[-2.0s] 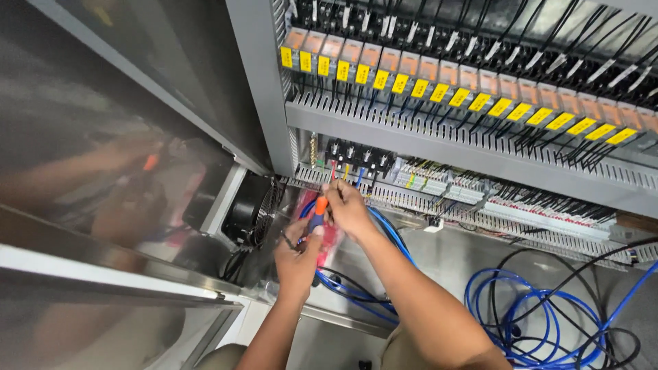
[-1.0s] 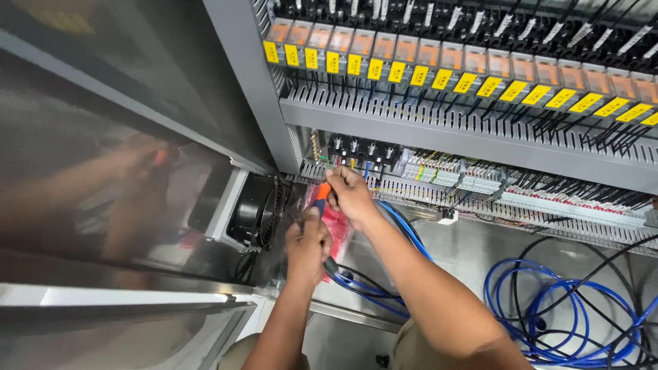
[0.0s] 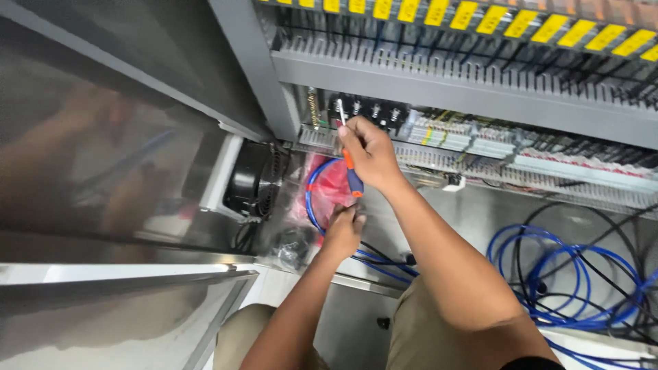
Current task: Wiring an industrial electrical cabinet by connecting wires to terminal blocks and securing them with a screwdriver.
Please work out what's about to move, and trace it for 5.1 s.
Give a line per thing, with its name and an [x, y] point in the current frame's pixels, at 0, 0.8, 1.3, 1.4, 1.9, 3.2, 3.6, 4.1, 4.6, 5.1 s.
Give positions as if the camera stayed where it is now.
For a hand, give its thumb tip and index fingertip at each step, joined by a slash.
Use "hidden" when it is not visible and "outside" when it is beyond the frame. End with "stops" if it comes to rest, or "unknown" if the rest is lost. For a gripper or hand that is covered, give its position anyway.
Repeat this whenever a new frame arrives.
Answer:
orange and blue screwdriver: [351, 165] [316, 170] [302, 170] stops
left hand: [360, 216]/[360, 210] [315, 200]/[317, 183] [306, 193]/[294, 184] [306, 192]/[295, 184] [308, 197]/[298, 189] [315, 169]/[315, 171] [306, 178]/[315, 183] [303, 189]/[289, 182] [311, 181]/[300, 185] [305, 172]/[298, 181]
right hand: [342, 131]/[340, 145] [327, 146]/[326, 159] [307, 140]/[305, 152] [306, 139]/[304, 151] [307, 144]/[307, 156] [307, 140]/[301, 150] [306, 147]/[301, 143] [303, 140]/[305, 147] [305, 141]/[303, 148] [300, 157]/[293, 157]

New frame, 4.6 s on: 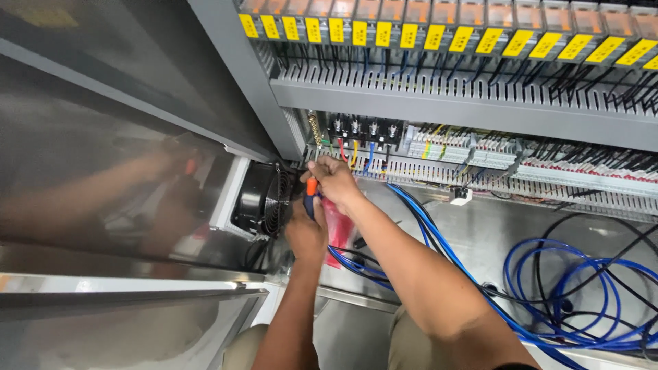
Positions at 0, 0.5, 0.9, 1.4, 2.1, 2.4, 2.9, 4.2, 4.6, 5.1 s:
left hand: [316, 201]/[307, 205] [309, 192]/[303, 201] [300, 193]/[315, 209] [300, 207]/[316, 206] [289, 206]/[313, 216] [297, 202]/[307, 217] [290, 196]/[318, 206] [290, 188]/[315, 202] [308, 188]/[318, 203] [309, 195]/[325, 206]
right hand: [308, 163]/[306, 169] [303, 177]/[297, 178] [298, 182]/[311, 190] [309, 163]/[306, 170] [309, 162]/[308, 167] [303, 158]/[314, 169] [313, 157]/[306, 163] [307, 159]/[313, 166] [309, 158]/[312, 165] [308, 162]/[314, 149]

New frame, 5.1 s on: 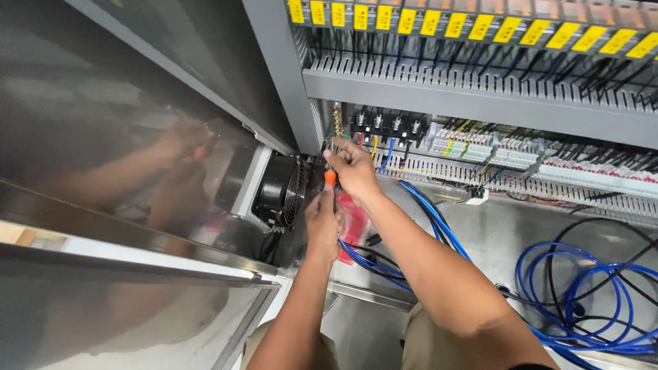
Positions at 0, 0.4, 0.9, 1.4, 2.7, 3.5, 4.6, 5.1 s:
orange and blue screwdriver: [330, 181] [331, 179] [331, 175] [327, 175] [333, 175] [328, 169] stops
left hand: [327, 186]/[342, 198] [322, 181]/[342, 189] [322, 175]/[339, 185] [333, 182]/[320, 173] [320, 176]/[337, 196] [315, 175]/[339, 181] [341, 177]/[339, 171] [342, 177]/[331, 170]
right hand: [327, 154]/[333, 142] [328, 147]/[335, 137] [336, 139]/[332, 137] [328, 141]/[325, 145] [335, 139]/[331, 133] [332, 136]/[326, 142] [337, 133]/[333, 137] [338, 135]/[331, 134]

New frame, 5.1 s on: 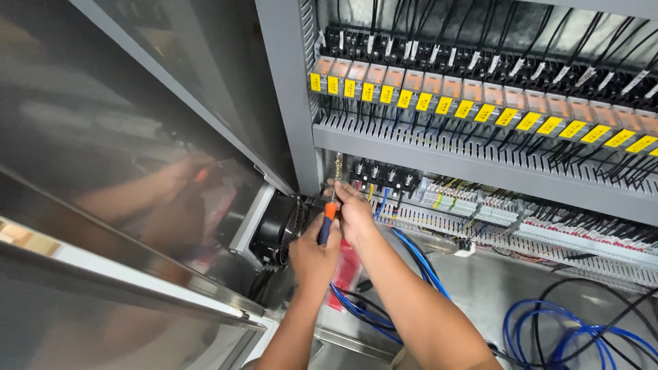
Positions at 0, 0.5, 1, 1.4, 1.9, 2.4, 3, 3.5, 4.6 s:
left hand: [338, 223]/[328, 215] [332, 220]/[323, 208] [323, 223]/[334, 223] [310, 217]/[320, 237] [331, 224]/[325, 213] [314, 217]/[336, 230] [327, 223]/[325, 207] [315, 216]/[329, 217] [323, 224]/[324, 215]
right hand: [336, 183]/[330, 181] [336, 180]/[328, 180] [333, 181]/[328, 175] [332, 179]/[329, 175] [329, 179]/[325, 175] [329, 176]/[328, 171] [327, 175]/[323, 174] [328, 173]/[324, 173] [329, 171]/[325, 165]

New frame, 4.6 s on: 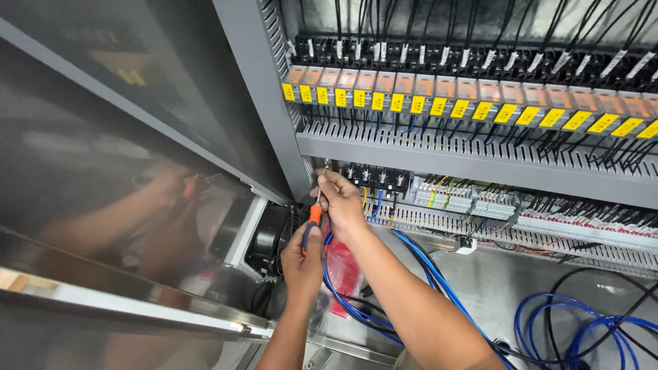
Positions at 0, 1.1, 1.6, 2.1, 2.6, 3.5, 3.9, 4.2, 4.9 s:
orange and blue screwdriver: [315, 217] [315, 212] [314, 210] [319, 208] [321, 210] [321, 210] [316, 229] [342, 237] [414, 273]
left hand: [317, 231]/[318, 222] [320, 231]/[310, 213] [308, 232]/[312, 219] [312, 230]/[318, 220] [317, 232]/[325, 252] [318, 228]/[325, 257] [314, 229]/[327, 243] [342, 234]/[353, 245] [423, 244]/[426, 278]
right hand: [320, 178]/[316, 172] [315, 182]/[325, 193] [319, 182]/[316, 185] [319, 183]/[329, 192] [320, 182]/[329, 194] [321, 185]/[327, 193] [306, 207]/[315, 214] [336, 224]/[336, 225] [501, 271]/[510, 264]

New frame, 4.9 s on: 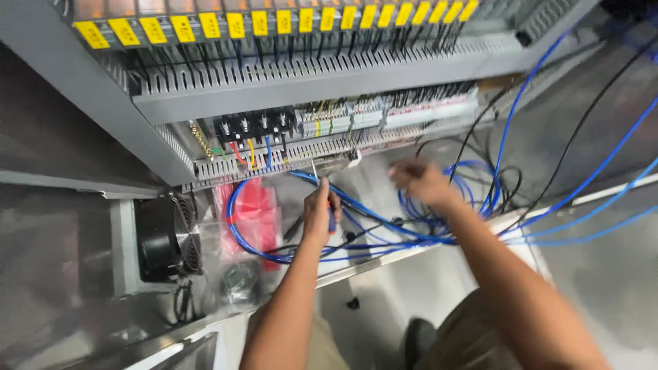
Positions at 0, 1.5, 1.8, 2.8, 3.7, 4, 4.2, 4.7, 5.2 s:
orange and blue screwdriver: [327, 203] [311, 183] [310, 174] [348, 179] [342, 172] stops
small white and black wired switch: [353, 157] [331, 163] [329, 160] [355, 158] [366, 152] stops
left hand: [325, 175]/[338, 203] [327, 172]/[322, 162] [326, 161]/[322, 151] [367, 167]/[353, 169] [358, 159]/[342, 150] stops
right hand: [391, 171]/[393, 163] [355, 156]/[351, 155] [346, 153]/[344, 160] [374, 154]/[364, 152] [390, 143]/[377, 140] stops

